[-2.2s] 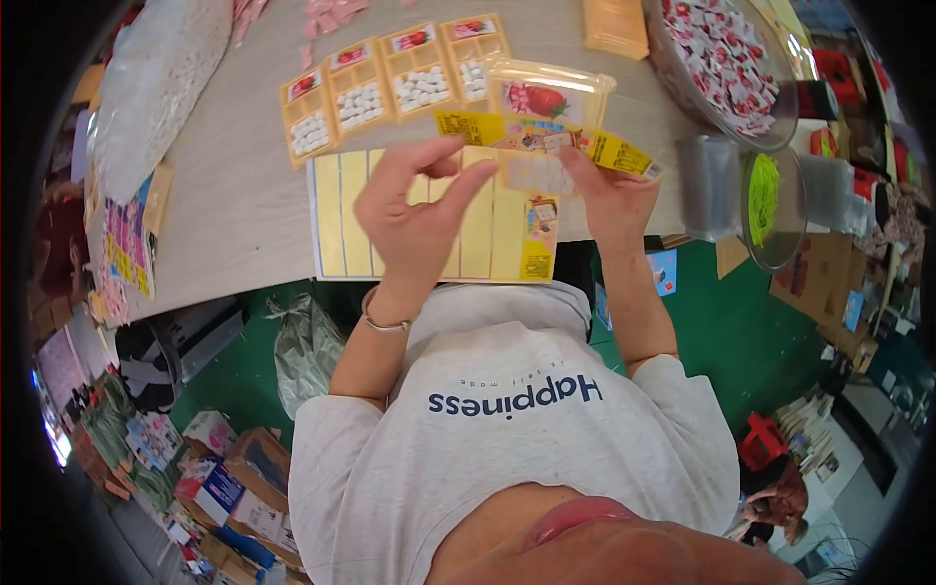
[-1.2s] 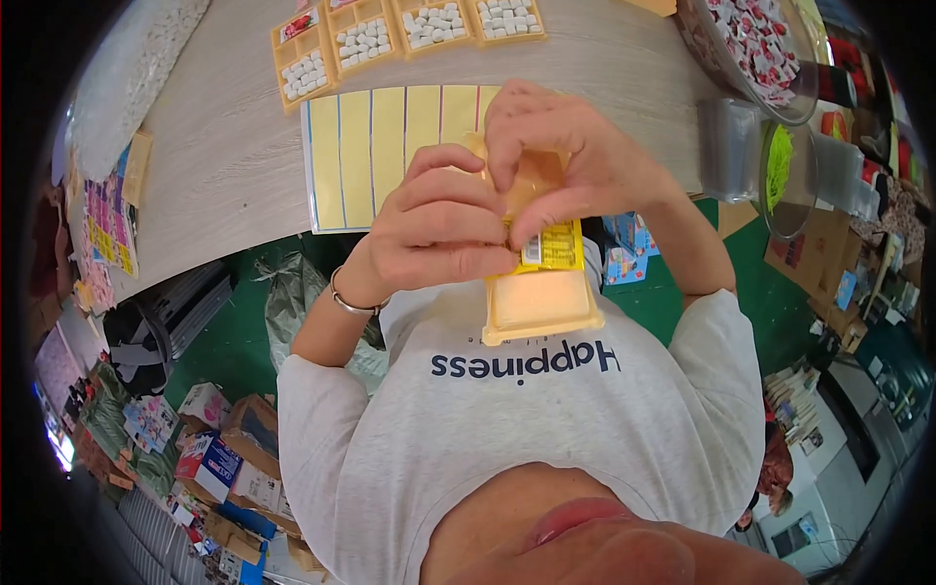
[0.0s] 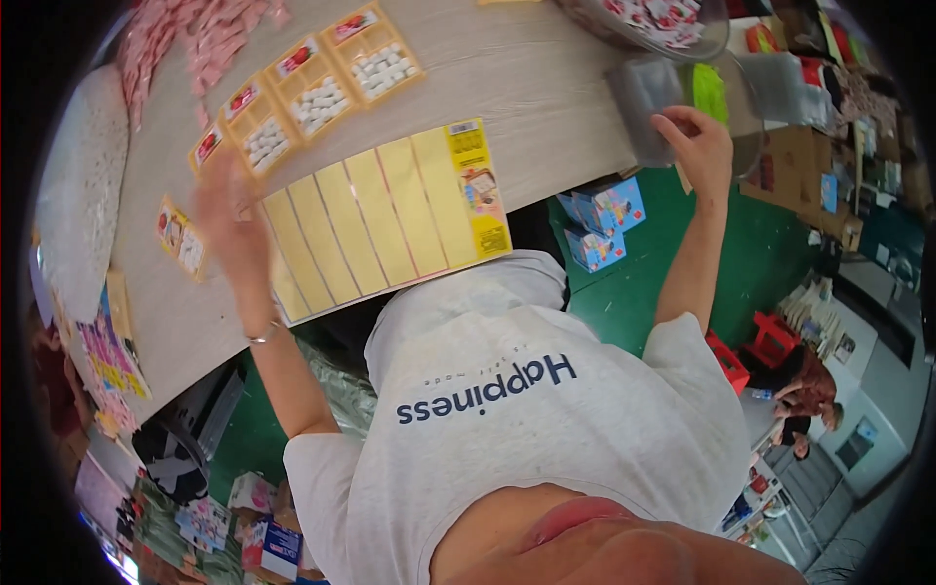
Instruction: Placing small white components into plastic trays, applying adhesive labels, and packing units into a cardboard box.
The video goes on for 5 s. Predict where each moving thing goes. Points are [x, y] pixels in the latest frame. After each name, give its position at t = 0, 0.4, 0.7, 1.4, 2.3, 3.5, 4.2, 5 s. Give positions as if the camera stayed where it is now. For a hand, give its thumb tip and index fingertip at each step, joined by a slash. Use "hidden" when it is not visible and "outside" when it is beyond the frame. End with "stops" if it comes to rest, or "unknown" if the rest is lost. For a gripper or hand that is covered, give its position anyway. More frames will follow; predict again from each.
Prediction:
orange tray of white candies: [371, 54] [371, 54] [371, 54] [371, 54] [371, 54] [371, 54] [371, 54] [570, 155]
yellow label strip: [478, 189] [478, 189] [478, 189] [478, 189] [478, 189] [371, 70] [382, 44] [578, 153]
clear plastic lid: [648, 105] [643, 104] [648, 104] [364, 51] [376, 57] [376, 57] [376, 57] [569, 156]
left hand: [253, 187]/[233, 156] [445, 203]/[405, 139] [428, 200]/[387, 138] [369, 55]/[342, 28] [432, 136]/[425, 139] [338, 91]/[353, 77] [355, 55]/[326, 74] [558, 135]/[538, 122]
right hand: [663, 119]/[670, 113] [651, 113]/[648, 117] [682, 105]/[682, 103] [395, 36]/[417, 25] [478, 139]/[452, 128] [438, 49]/[451, 29] [402, 28]/[413, 10] [574, 211]/[600, 191]

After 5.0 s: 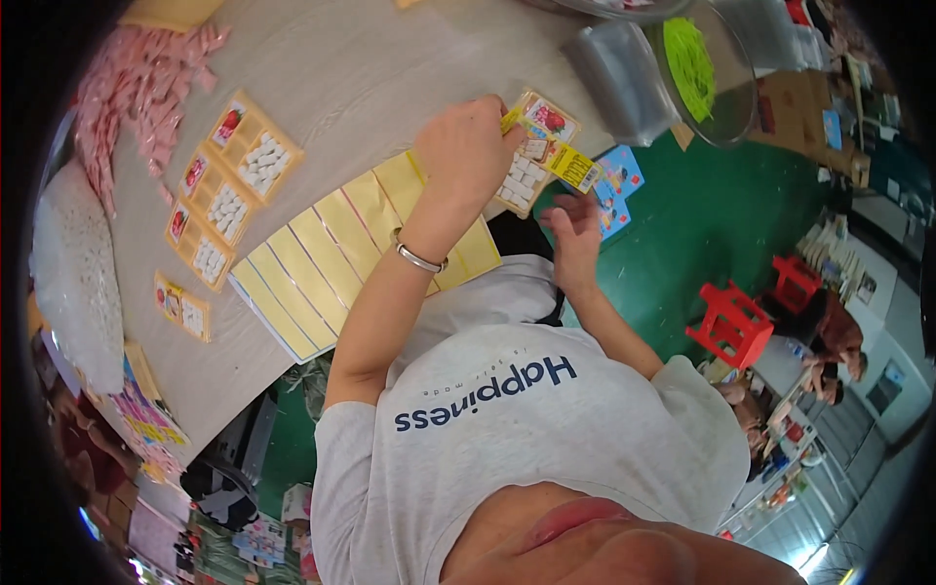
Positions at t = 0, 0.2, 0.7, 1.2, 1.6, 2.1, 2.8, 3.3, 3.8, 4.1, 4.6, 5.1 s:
orange tray of white candies: [532, 155] [552, 185] [455, 178] [368, 370] [372, 373] [318, 337] [161, 279] [182, 306] stops
orange tray of white candies: [254, 145] [254, 145] [254, 145] [254, 145] [254, 145] [254, 145] [254, 145] [305, 109] [324, 101] [315, 108] stops
yellow label strip: [543, 149] [558, 178] [477, 198] [368, 358] [398, 375] [330, 352] [210, 317] [171, 302] stops
clear plastic lid: [532, 155] [554, 185] [451, 201] [392, 267] [353, 314] [318, 363] [215, 322] [182, 306] stops
clear plastic lid: hidden hidden hidden hidden hidden hidden hidden hidden [614, 71] [612, 72] [602, 94] [319, 108]
left hand: [520, 131]/[495, 121] [546, 166]/[520, 151] [433, 225]/[389, 205] [365, 389]/[356, 385] [368, 401]/[370, 404] [331, 358]/[290, 338] [171, 288]/[146, 287] [328, 111]/[269, 90] [351, 111]/[293, 73] [351, 149]/[311, 95] [416, 188]/[374, 139] [317, 126]/[281, 126]
right hand: [554, 205]/[581, 177] [569, 190]/[564, 173] [489, 208]/[491, 195] [411, 348]/[398, 341] [383, 366]/[373, 365] [357, 354]/[329, 349] [372, 221]/[327, 182] outside [620, 82]/[620, 78] [618, 74]/[613, 74] [645, 113]/[628, 107] [336, 96]/[353, 66]

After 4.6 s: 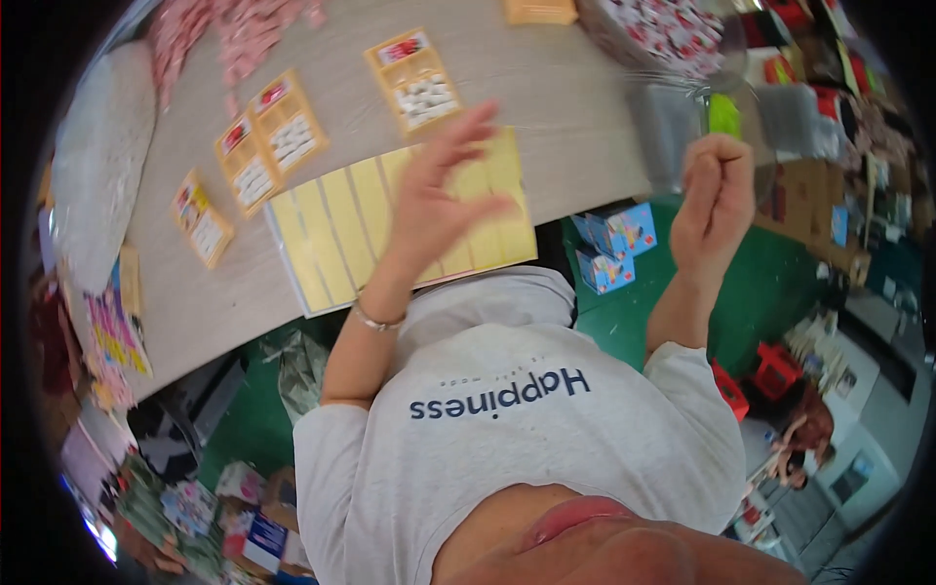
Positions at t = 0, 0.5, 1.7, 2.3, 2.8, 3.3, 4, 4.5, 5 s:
yellow label backing sheet: [401, 219] [401, 219] [351, 404] [194, 382] hidden hidden hidden hidden hidden
multicolored label sheet: hidden hidden hidden [108, 331] [108, 331] [106, 322] [101, 333] [77, 322] hidden
clear plastic lid: [676, 132] [419, 81] stops
left hand: [505, 166]/[488, 113] [410, 95]/[376, 83] [320, 409]/[320, 413] [193, 390]/[199, 385] [144, 320]/[137, 317] [133, 329]/[132, 331] [120, 335]/[120, 339] [67, 339]/[65, 345] unknown
right hand: [701, 152]/[688, 148] [436, 77]/[456, 58] [432, 205]/[416, 191] [474, 153]/[475, 144] [475, 155]/[478, 150] [471, 156]/[474, 150] [461, 158]/[461, 153] [465, 159]/[466, 158] [320, 184]/[293, 210]

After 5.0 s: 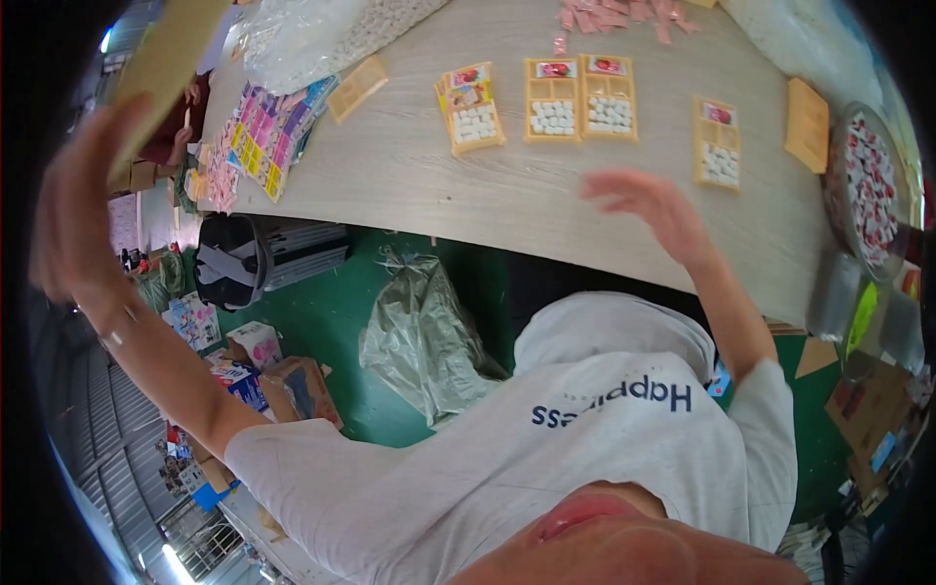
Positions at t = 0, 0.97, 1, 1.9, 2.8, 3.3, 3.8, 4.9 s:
multicolored label sheet: [164, 73] [763, 194] [772, 195] [796, 256] [696, 257] [689, 247] stops
yellow label strip: hidden hidden hidden hidden [617, 244] [619, 250] [611, 244] [687, 119]
left hand: [126, 165]/[132, 132] [550, 142]/[530, 94] [553, 140]/[530, 90] [568, 160]/[559, 157] [624, 186]/[619, 187] [610, 189]/[615, 191] [601, 184]/[607, 187] [678, 115]/[655, 121]
right hand: [660, 176]/[598, 177] [822, 251]/[867, 183] [825, 253]/[874, 187] [838, 249]/[850, 229] [703, 245]/[738, 206] [636, 200]/[629, 181] [645, 245]/[642, 237] [714, 117]/[728, 112]

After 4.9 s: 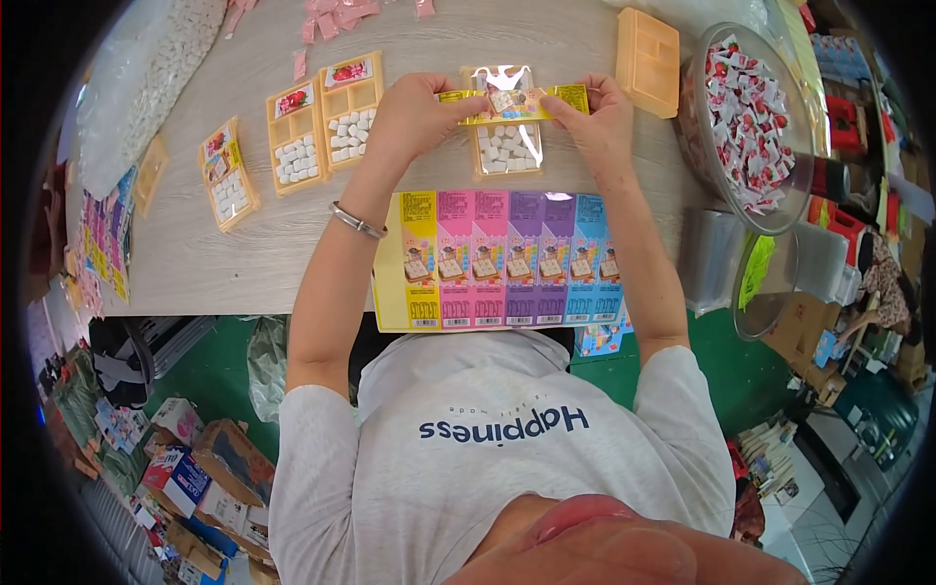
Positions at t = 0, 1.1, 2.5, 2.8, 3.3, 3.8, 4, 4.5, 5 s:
orange tray of white candies: [505, 121] [509, 130] [458, 379] [443, 357] [306, 227] [223, 163] [215, 180] stops
orange tray of white candies: [351, 110] [351, 110] [351, 110] [351, 110] [351, 110] [351, 110] [351, 110] [351, 110] [393, 93]
yellow label strip: [512, 104] [506, 112] [465, 346] [472, 331] [308, 228] [230, 180] [213, 168] stops
clear plastic lid: [505, 121] [509, 130] hidden hidden [306, 227] [223, 163] [215, 180] stops
left hand: [488, 104]/[461, 115] [481, 117]/[453, 100] [437, 357]/[426, 356] [435, 356]/[446, 352] [294, 241]/[284, 213] [253, 154]/[217, 137] [381, 214]/[362, 168] [395, 162]/[369, 108] [416, 124]/[380, 78]
right hand: [545, 97]/[569, 87] [529, 111]/[568, 86] [477, 382]/[477, 364] [472, 369]/[469, 354] [404, 295]/[385, 243] [480, 226]/[479, 174] [440, 220]/[439, 179] [627, 98]/[639, 80] [673, 175]/[686, 163]

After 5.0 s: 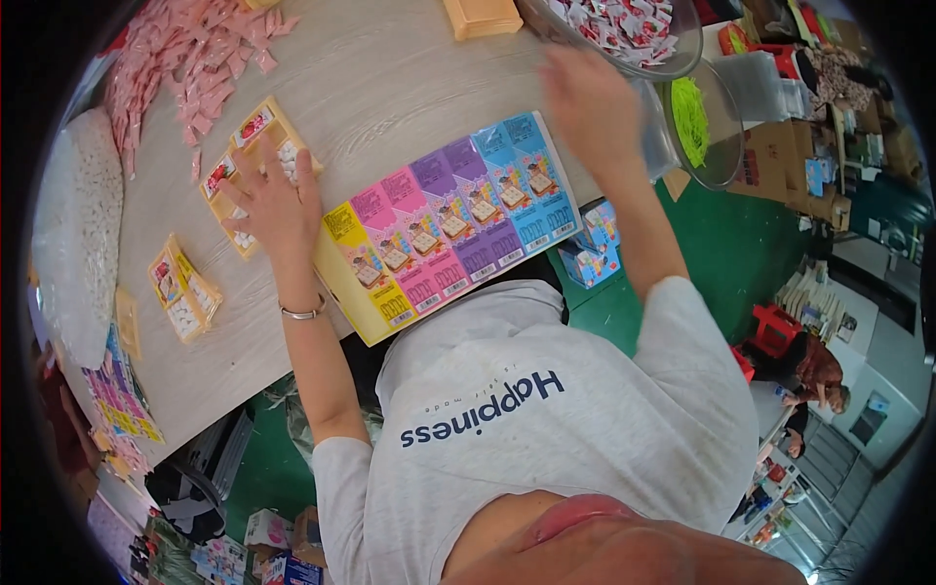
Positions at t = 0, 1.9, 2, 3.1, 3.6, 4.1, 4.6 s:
orange tray of white candies: [278, 142] [330, 116] stops
yellow label strip: [366, 265] [366, 265] [366, 265] [397, 312] [311, 116] [324, 100] [325, 102]
left hand: [312, 156]/[264, 137] [325, 121]/[294, 92] [328, 121]/[296, 92] [314, 230]/[306, 231] [296, 140]/[296, 134] [299, 114]/[295, 131] [311, 119]/[291, 138]
right hand: [548, 71]/[555, 54] [348, 100]/[370, 80] [351, 99]/[370, 78] [461, 325]/[455, 318] [351, 88]/[367, 57] [352, 84]/[375, 53] [347, 96]/[372, 56]

